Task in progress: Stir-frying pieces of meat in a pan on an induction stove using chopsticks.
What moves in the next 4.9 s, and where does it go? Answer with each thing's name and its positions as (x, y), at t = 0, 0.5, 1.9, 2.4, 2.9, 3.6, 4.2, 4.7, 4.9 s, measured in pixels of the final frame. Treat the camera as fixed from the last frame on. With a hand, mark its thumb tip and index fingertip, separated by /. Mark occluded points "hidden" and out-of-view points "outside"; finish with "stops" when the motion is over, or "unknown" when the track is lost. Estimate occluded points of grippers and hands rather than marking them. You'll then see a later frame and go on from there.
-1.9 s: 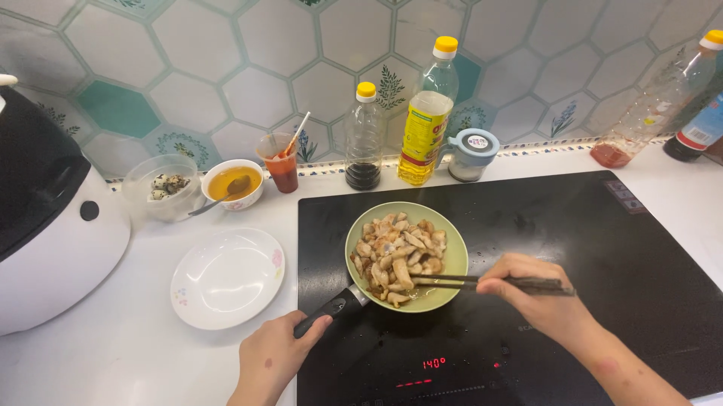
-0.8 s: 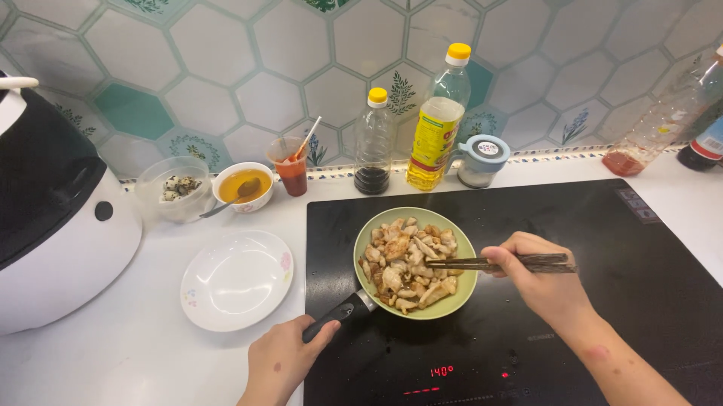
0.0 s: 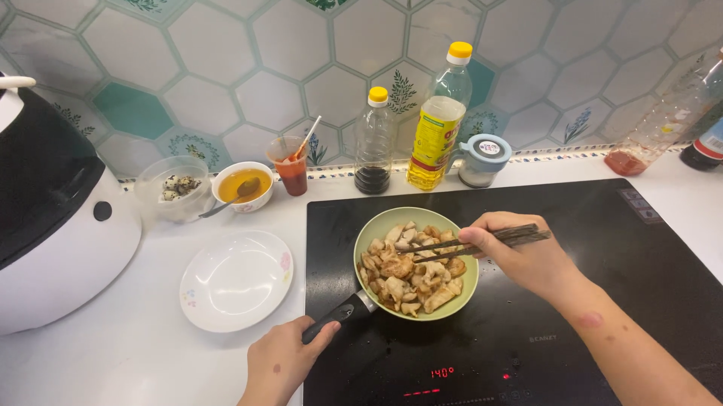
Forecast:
pair of dark wooden chopsticks: (474, 244) (489, 236) (481, 233) (481, 232) (453, 243) (458, 251) (464, 234) (440, 257) (445, 252)
right hand: (464, 237)/(461, 241) (482, 229)/(478, 234) (471, 224)/(467, 232) (474, 224)/(468, 228) (445, 233)/(452, 239) (454, 240)/(455, 242) (483, 208)/(464, 227) (431, 254)/(437, 252) (431, 256)/(436, 251)

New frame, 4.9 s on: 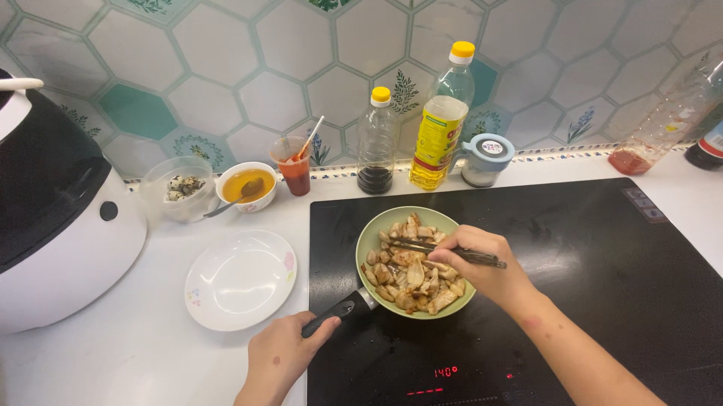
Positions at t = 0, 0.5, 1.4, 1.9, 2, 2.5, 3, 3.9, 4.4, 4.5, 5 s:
pair of dark wooden chopsticks: (448, 251) (468, 270) (463, 242) (497, 238) (514, 238) (509, 250) (480, 252) (457, 273) (449, 255) (464, 238) (491, 234)
left hand: (338, 321)/(311, 335) (339, 322)/(311, 331) (338, 323)/(312, 334) (338, 322)/(312, 336) (338, 322)/(312, 332) (339, 322)/(312, 335) (338, 323)/(311, 335) (339, 324)/(312, 338) (340, 324)/(314, 334) (339, 324)/(313, 335) (407, 355)/(393, 350)
right hand: (435, 256)/(439, 250) (467, 253)/(464, 265) (452, 241)/(453, 238) (480, 222)/(484, 233) (491, 209)/(501, 234) (491, 212)/(502, 242) (475, 227)/(476, 243) (452, 259)/(448, 266) (448, 244)/(441, 248) (468, 222)/(458, 232) (495, 219)/(486, 225)

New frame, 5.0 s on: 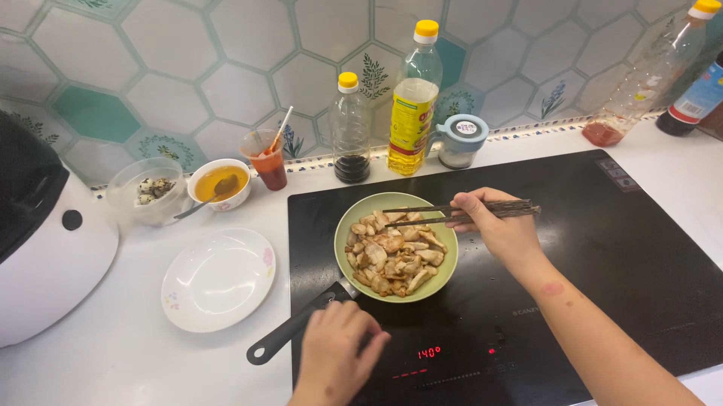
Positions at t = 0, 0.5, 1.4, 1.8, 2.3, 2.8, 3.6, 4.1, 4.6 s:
pair of dark wooden chopsticks: (461, 213) (470, 225) (436, 218) (446, 209) (420, 227) (418, 221) (434, 224) (422, 245) (432, 236)
left hand: (385, 339)/(371, 336) (445, 386)/(418, 373) (320, 314)/(291, 309) (320, 316)/(295, 324) (317, 319)/(298, 297) (317, 321)/(297, 296) (316, 322)/(301, 302) stops
right hand: (464, 197)/(456, 205) (470, 209)/(463, 216) (424, 223)/(428, 218) (438, 204)/(437, 205) (412, 221)/(415, 220) (411, 222)/(419, 218) (427, 221)/(435, 218) (411, 260)/(415, 255) (421, 237)/(429, 236)

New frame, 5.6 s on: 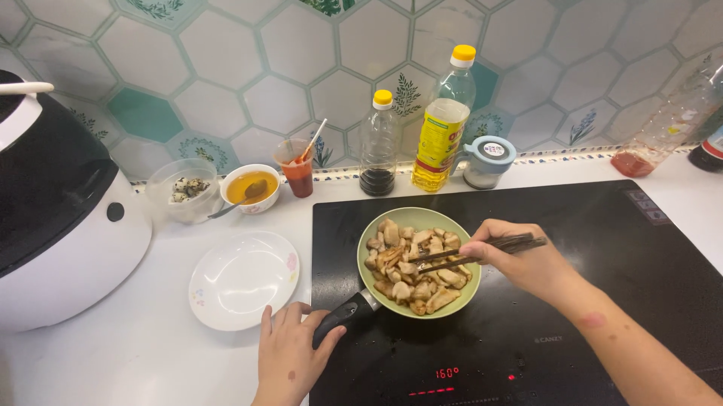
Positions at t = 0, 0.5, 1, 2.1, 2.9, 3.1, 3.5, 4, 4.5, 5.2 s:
pair of dark wooden chopsticks: (477, 251) (489, 242) (498, 247) (443, 229) (476, 252) (447, 278) (493, 250) (465, 277) (463, 241) (516, 223)
right hand: (467, 250)/(470, 251) (482, 243)/(481, 245) (490, 234)/(490, 244) (438, 222)/(441, 227) (468, 232)/(468, 245) (434, 292)/(441, 287) (484, 246)/(490, 250) (457, 296)/(462, 286) (456, 241)/(460, 241) (497, 212)/(501, 219)

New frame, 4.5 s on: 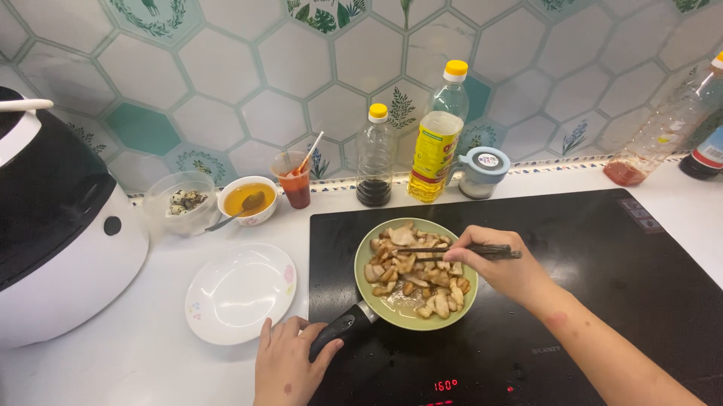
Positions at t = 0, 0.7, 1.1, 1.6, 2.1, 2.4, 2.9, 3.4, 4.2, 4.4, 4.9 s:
pair of dark wooden chopsticks: (459, 251) (511, 233) (487, 240) (465, 273) (472, 227) (469, 244) (488, 227) (452, 228) (493, 238) (476, 257) (466, 270)
browned meat pieces: (416, 268) (421, 270) (407, 279) (407, 280) (412, 275) (410, 284) (416, 277) stops
right hand: (451, 251)/(455, 252) (491, 222)/(495, 229) (477, 226)/(478, 236) (458, 258)/(460, 263) (468, 225)/(468, 227) (457, 231)/(460, 241) (476, 221)/(477, 224) (445, 224)/(448, 226) (481, 233)/(481, 237) (470, 251)/(474, 256) (457, 280)/(460, 277)

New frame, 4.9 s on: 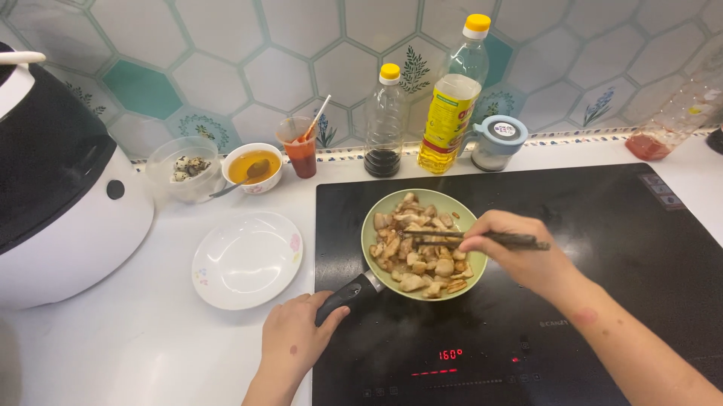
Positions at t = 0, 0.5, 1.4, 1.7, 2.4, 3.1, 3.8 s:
pair of dark wooden chopsticks: (474, 239) (510, 231) (484, 233) (465, 240) (477, 209) (508, 204) (469, 240)
right hand: (464, 249)/(467, 246) (499, 229)/(499, 232) (477, 224)/(478, 227) (453, 251)/(455, 247) (472, 202)/(471, 205) (490, 198)/(492, 204) (459, 239)/(460, 244)

